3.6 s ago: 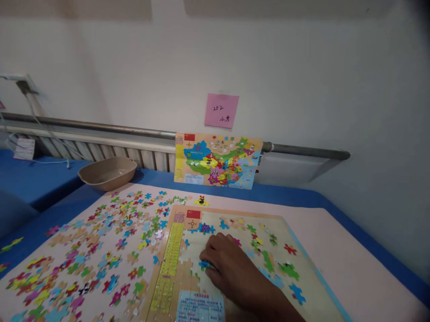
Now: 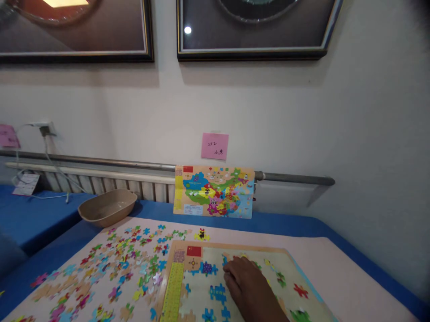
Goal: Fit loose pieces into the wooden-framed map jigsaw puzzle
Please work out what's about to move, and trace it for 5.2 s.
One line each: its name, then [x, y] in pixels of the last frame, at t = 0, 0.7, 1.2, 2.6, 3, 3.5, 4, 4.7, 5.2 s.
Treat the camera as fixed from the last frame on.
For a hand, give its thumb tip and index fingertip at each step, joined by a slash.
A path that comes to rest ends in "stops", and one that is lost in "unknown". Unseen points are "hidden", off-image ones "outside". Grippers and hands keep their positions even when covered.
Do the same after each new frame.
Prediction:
blue jigsaw piece: [214, 269] [214, 269] [214, 269] [213, 269] [213, 269] [213, 269] [211, 268] [208, 266] [211, 255]
right hand: [229, 272]/[224, 277] [223, 266]/[220, 267] [218, 272]/[219, 275] [217, 269]/[216, 273] [215, 270]/[217, 272] [216, 272]/[216, 270] [215, 270]/[215, 269] [214, 262]/[210, 266] [217, 251]/[210, 252]

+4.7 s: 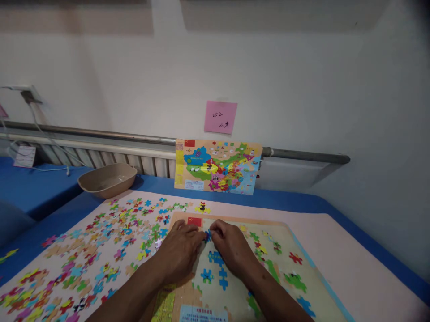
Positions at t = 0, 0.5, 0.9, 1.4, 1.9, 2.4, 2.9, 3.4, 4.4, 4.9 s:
blue jigsaw piece: [208, 235] [211, 226] [208, 226] [208, 227] [209, 227] [209, 224] [209, 226] [206, 225] stops
left hand: [199, 243]/[206, 241] [199, 243]/[207, 239] [198, 244]/[207, 240] [197, 244]/[209, 240] [197, 239]/[208, 236] [198, 238]/[209, 237] [193, 227]/[197, 230] [188, 225]/[195, 226] [200, 250]/[203, 258] [199, 244]/[200, 252]
right hand: [214, 232]/[210, 235] [217, 222]/[210, 223] [212, 223]/[208, 224] [213, 224]/[210, 226] [214, 223]/[212, 227] [216, 222]/[213, 224] [216, 223]/[212, 225] [210, 220]/[207, 223] stops

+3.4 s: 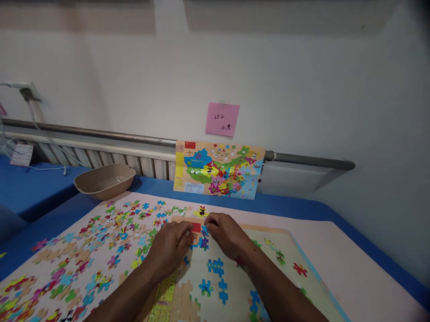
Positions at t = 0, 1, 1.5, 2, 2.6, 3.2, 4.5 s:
blue jigsaw piece: [205, 231] [204, 232] [204, 232] [204, 230] [218, 239] [218, 246] [213, 256]
left hand: [187, 230]/[194, 232] [198, 258]/[201, 268] [197, 252]/[199, 261] [194, 247]/[199, 251] [178, 214]/[183, 218] [150, 194]/[159, 199] [196, 287]/[198, 291]
right hand: [210, 226]/[206, 229] [208, 227]/[206, 231] [208, 227]/[206, 231] [209, 226]/[206, 230] [224, 232]/[221, 236] [226, 242]/[222, 245] [217, 248]/[214, 253]

